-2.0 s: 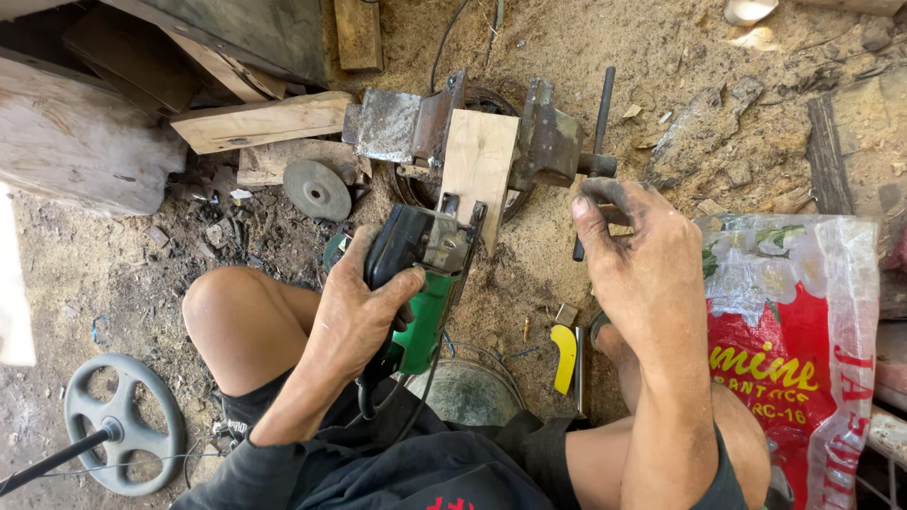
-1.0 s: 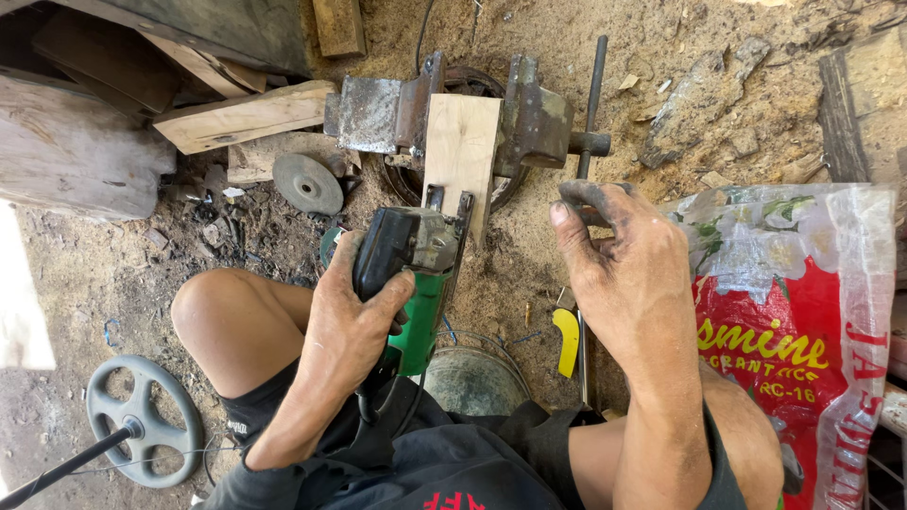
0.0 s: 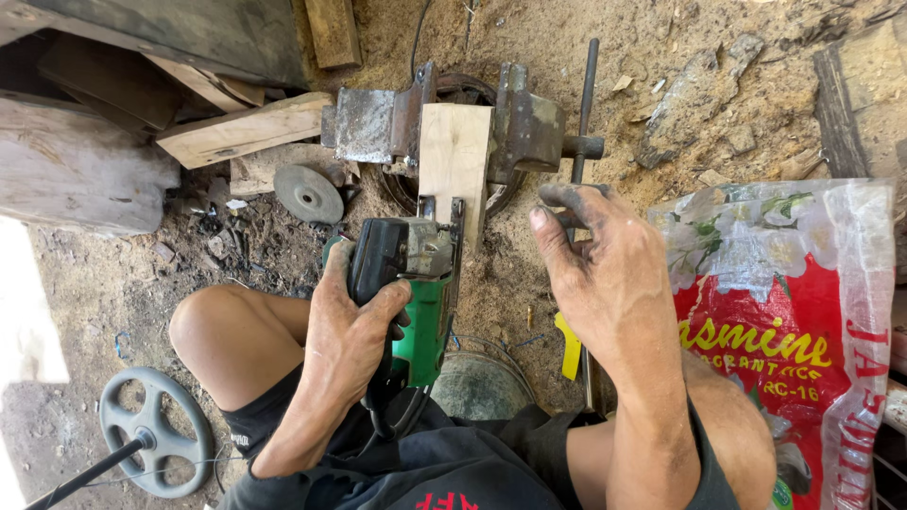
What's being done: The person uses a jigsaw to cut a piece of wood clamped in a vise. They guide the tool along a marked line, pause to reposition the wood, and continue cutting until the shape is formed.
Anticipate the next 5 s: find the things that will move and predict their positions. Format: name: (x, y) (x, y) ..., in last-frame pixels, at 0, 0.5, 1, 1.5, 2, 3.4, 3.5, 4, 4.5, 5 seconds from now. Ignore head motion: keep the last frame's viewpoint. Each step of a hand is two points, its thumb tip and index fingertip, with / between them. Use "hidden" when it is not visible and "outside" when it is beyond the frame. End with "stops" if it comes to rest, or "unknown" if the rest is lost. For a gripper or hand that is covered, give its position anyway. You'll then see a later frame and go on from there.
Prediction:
right hand: (540, 216)/(551, 196) (545, 213)/(556, 193) (548, 206)/(556, 186) (541, 203)/(549, 183) (563, 169)/(557, 228) (334, 369)/(366, 367) (332, 368)/(364, 366) (334, 365)/(371, 366) (343, 366)/(381, 370) (340, 363)/(373, 368)

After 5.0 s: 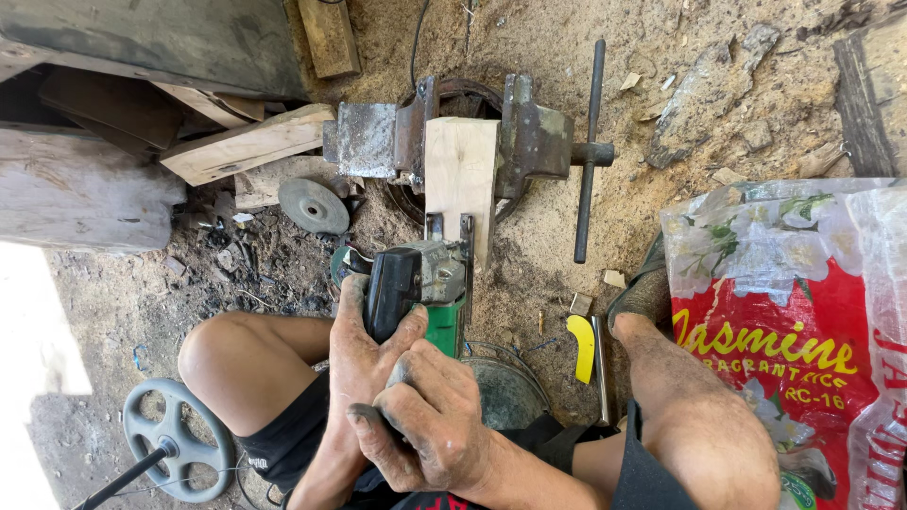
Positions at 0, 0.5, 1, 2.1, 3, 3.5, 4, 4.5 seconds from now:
green and black jigsaw: (422, 312) (424, 309) (418, 315) (450, 338) (424, 338) (392, 314) (382, 308) (405, 302)
left hand: (421, 312)/(397, 304) (423, 308)/(397, 298) (417, 303)/(390, 296) (423, 314)/(465, 316) (397, 330)/(449, 306) (327, 344)/(370, 307) (329, 387)/(383, 302) (356, 426)/(395, 309)
right hand: (352, 407)/(385, 411) (354, 404)/(387, 408) (401, 392)/(414, 348) (400, 325)/(411, 328) (409, 338)/(418, 333) (419, 326)/(423, 333) (391, 324)/(400, 322) (415, 328)/(430, 332)

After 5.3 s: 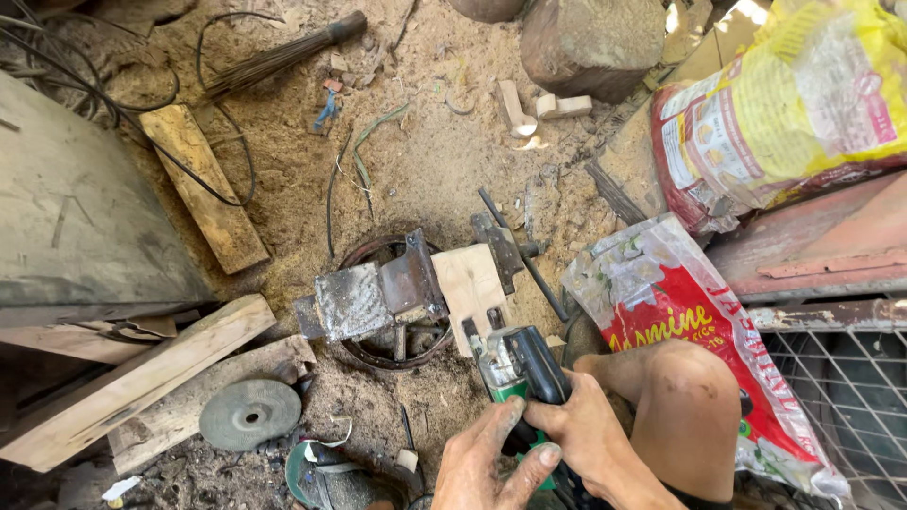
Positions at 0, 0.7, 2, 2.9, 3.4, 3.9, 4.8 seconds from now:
left hand: (552, 448)/(518, 399) (544, 444)/(512, 404) (586, 477)/(538, 420) stops
right hand: (520, 406)/(520, 402) (536, 411)/(536, 407) (546, 412)/(545, 406) stops

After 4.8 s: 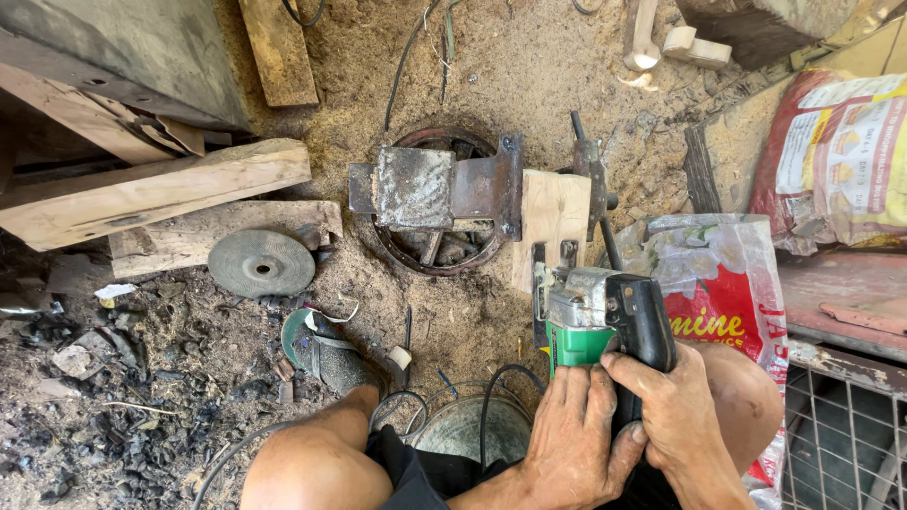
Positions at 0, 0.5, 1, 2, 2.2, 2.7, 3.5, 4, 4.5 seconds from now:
green and black jigsaw: (597, 337) (595, 335) (598, 335) (600, 332) (599, 331) (600, 331) (600, 329) (601, 325) (591, 319)
left hand: (639, 433)/(606, 368) (640, 431)/(606, 366) (641, 430)/(607, 365) (643, 429)/(608, 363) (642, 428)/(608, 361) (643, 428)/(607, 366) (643, 424)/(609, 364) (644, 422)/(611, 358) (626, 395)/(595, 334)
right hand: (612, 359)/(610, 354) (611, 359)/(609, 352) (612, 358)/(610, 348) (615, 356)/(614, 348) (615, 356)/(612, 346) (616, 355)/(615, 346) (617, 352)/(616, 340) (619, 349)/(617, 340) (601, 327)/(597, 325)

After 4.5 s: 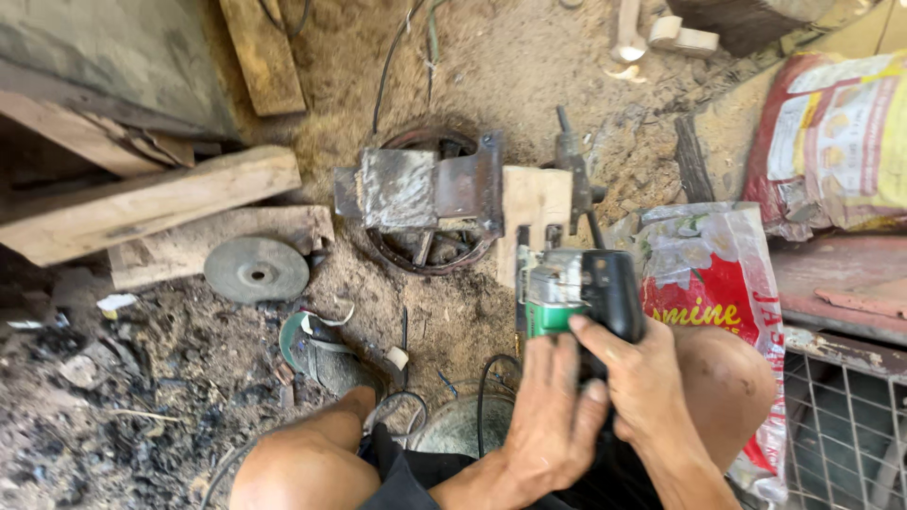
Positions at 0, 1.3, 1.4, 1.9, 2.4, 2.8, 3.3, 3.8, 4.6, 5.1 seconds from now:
green and black jigsaw: (570, 315) (581, 356) (583, 357) (591, 349) (596, 342) (597, 338) (593, 337) stops
left hand: (603, 389)/(573, 329) (598, 324)/(569, 292) (601, 324)/(570, 285) (601, 325)/(571, 291) (601, 319)/(576, 288) (603, 316)/(577, 285) (597, 313)/(572, 282) (601, 308)/(572, 277) stops
right hand: (580, 323)/(577, 321) (842, 313)/(784, 293) (886, 310)/(821, 295) (906, 268)/(873, 244) outside/(875, 247) (891, 269)/(865, 248) (897, 265)/(868, 243) (893, 272)/(863, 253) (867, 269)/(840, 251) (870, 276)/(841, 256)

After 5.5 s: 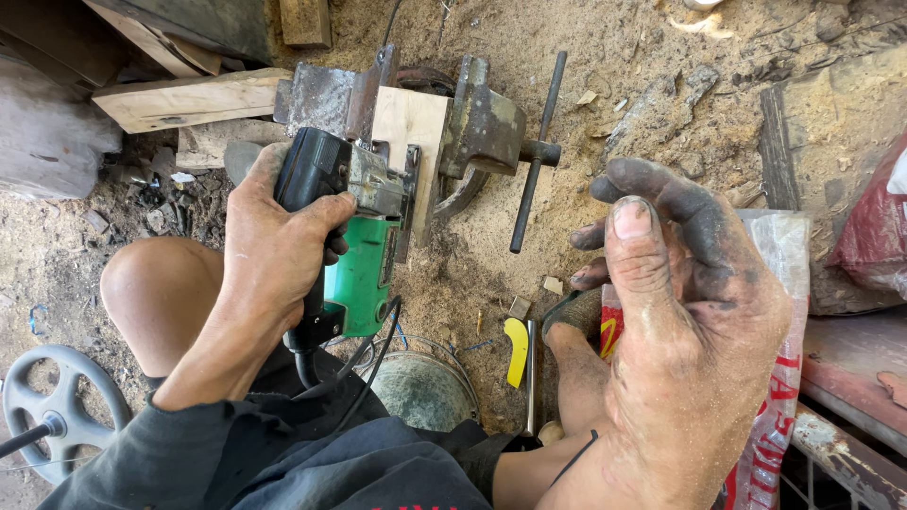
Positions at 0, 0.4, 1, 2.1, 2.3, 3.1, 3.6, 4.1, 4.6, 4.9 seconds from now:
green and black jigsaw: (349, 229) (347, 230) (335, 238) (333, 221) (321, 222) (310, 288) (301, 269) (300, 245) (302, 236) (305, 237)
left hand: (352, 198)/(334, 157) (351, 199)/(331, 158) (343, 194)/(325, 159) (344, 178)/(322, 143) (337, 182)/(317, 147) (345, 231)/(300, 177) (326, 230)/(296, 172) (327, 208)/(318, 160) (338, 192)/(317, 153) (344, 186)/(320, 150)
right hand: (626, 213)/(626, 184) (599, 204)/(609, 173) (236, 260)/(307, 144) (256, 229)/(325, 140) (249, 231)/(319, 139) (236, 276)/(304, 182) (242, 260)/(308, 171) (240, 235)/(310, 151) (238, 227)/(313, 137) (243, 226)/(318, 136)

